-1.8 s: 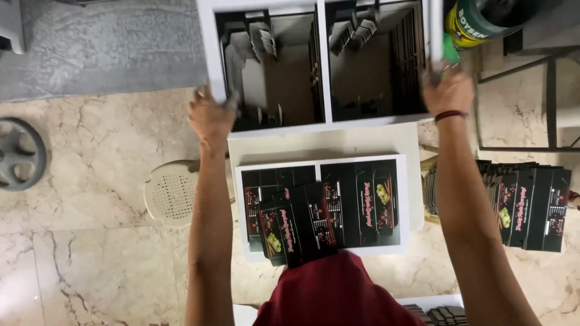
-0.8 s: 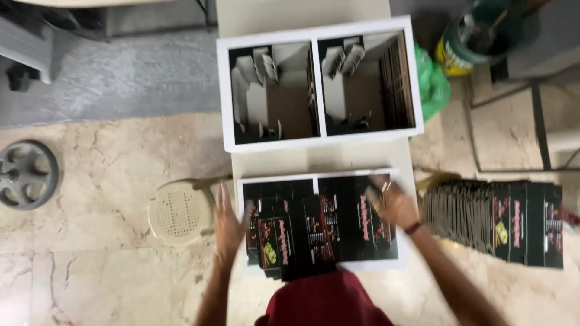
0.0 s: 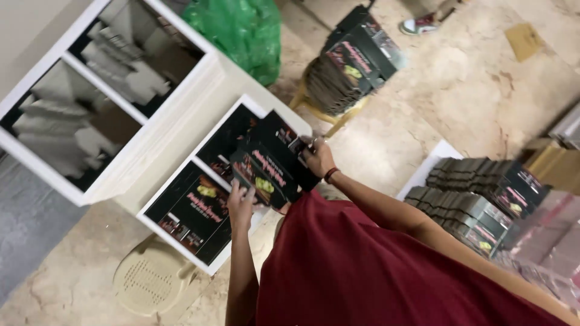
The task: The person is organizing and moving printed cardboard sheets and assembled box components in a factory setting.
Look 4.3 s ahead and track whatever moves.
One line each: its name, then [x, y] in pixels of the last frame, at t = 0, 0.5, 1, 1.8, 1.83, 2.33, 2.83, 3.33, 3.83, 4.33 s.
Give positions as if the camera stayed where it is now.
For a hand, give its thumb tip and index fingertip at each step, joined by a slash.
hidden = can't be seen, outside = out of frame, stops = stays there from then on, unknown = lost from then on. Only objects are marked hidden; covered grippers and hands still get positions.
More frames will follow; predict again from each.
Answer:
bundle of black die-cut box blanks: [275, 163] [371, 37] [360, 51] [362, 49] [364, 48] [356, 46] [357, 40] [360, 51] stops
left hand: [253, 186]/[235, 180] [350, 68]/[325, 49] [306, 136]/[295, 125] [251, 185]/[242, 175] [261, 175]/[252, 163] [347, 69]/[328, 76] [340, 58]/[314, 61] [283, 99]/[278, 79] [181, 204]/[163, 189] [150, 206]/[126, 193]
right hand: [303, 148]/[301, 136] [401, 36]/[407, 18] [383, 60]/[394, 39] [391, 60]/[405, 48] [392, 58]/[407, 46] [373, 31]/[384, 30] [361, 13]/[368, 13] [378, 49]/[383, 49] [292, 174]/[305, 165] [290, 149]/[301, 137]

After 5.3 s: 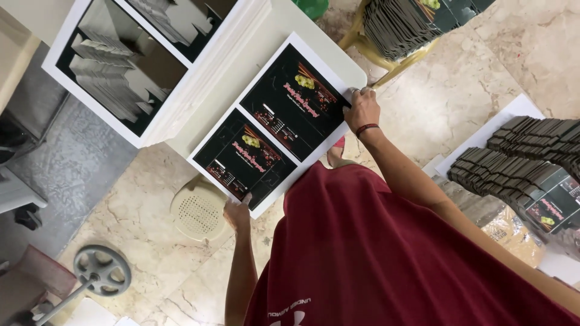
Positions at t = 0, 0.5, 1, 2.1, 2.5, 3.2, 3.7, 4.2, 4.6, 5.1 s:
batch of white-bordered printed sheets: [269, 134] [271, 134] [267, 133] [272, 130] [272, 130] [263, 135] [273, 132] [266, 130] [274, 147] [274, 148]
left hand: [251, 195]/[232, 198] [248, 195]/[231, 198] [242, 194]/[229, 198] [212, 154]/[202, 149] [210, 157]/[202, 151] [193, 163]/[192, 156] [235, 201]/[227, 192] [246, 220]/[245, 217] [249, 217]/[235, 219] [339, 116]/[292, 106]
right hand: [344, 110]/[354, 100] [347, 102]/[354, 100] [347, 96]/[353, 85] [374, 144]/[385, 130] [383, 155]/[393, 141] [368, 152]/[381, 139] [370, 157]/[379, 145] [369, 128]/[362, 134] [359, 124]/[359, 128] [340, 124]/[351, 126]

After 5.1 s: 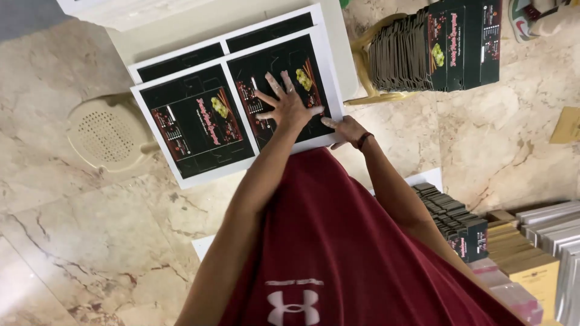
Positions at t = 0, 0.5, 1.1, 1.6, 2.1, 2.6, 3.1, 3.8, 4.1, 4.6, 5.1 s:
left hand: [322, 110]/[282, 75] [296, 116]/[299, 69] [304, 118]/[308, 79] [285, 112]/[312, 83] [254, 130]/[261, 113] [266, 114]/[298, 92] [262, 114]/[298, 90] [285, 118]/[311, 85] [290, 117]/[311, 86] [299, 124]/[313, 85] [298, 123]/[312, 85]
right hand: [319, 119]/[325, 125] [321, 82]/[329, 96] [297, 40]/[307, 51] [342, 50]/[347, 52] [284, 143]/[282, 150] [256, 161]/[253, 144] [257, 148]/[251, 160] [300, 135]/[294, 142] [299, 132]/[297, 144] [300, 137]/[297, 135] [302, 137]/[302, 146]

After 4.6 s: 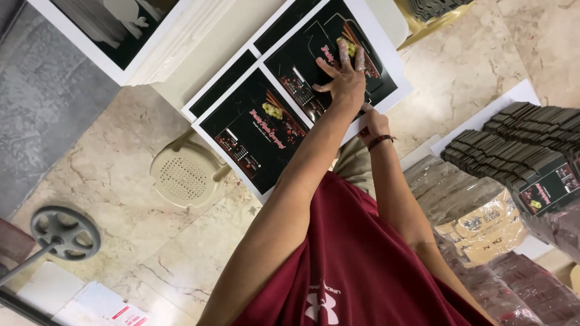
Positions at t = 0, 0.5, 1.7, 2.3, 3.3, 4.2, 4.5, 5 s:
batch of white-bordered printed sheets: [288, 100] [288, 100] [289, 103] [291, 101] [297, 98] [298, 108] [292, 109] [297, 110]
left hand: [356, 96]/[358, 47] [355, 95]/[357, 48] [357, 96]/[356, 48] [357, 96]/[356, 46] [288, 64]/[278, 32] [250, 119]/[228, 90] [258, 147]/[251, 114] [267, 169]/[270, 128]
right hand: [363, 108]/[358, 108] [363, 108]/[367, 117] [359, 105]/[359, 113] [355, 107]/[356, 108] [318, 140]/[330, 144] [278, 179]/[277, 179] [260, 185]/[269, 182] [261, 180]/[268, 169]

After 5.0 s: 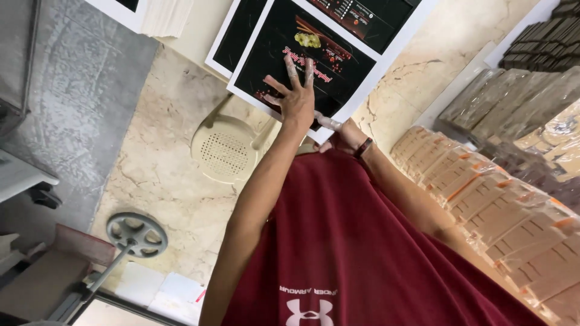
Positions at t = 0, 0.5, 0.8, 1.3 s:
left hand: [312, 113]/[307, 63] [308, 115]/[308, 67] [336, 88]/[314, 43] [336, 89]/[326, 43]
right hand: [313, 119]/[315, 110] [325, 118]/[323, 110] [348, 97]/[348, 110] [343, 95]/[351, 116]

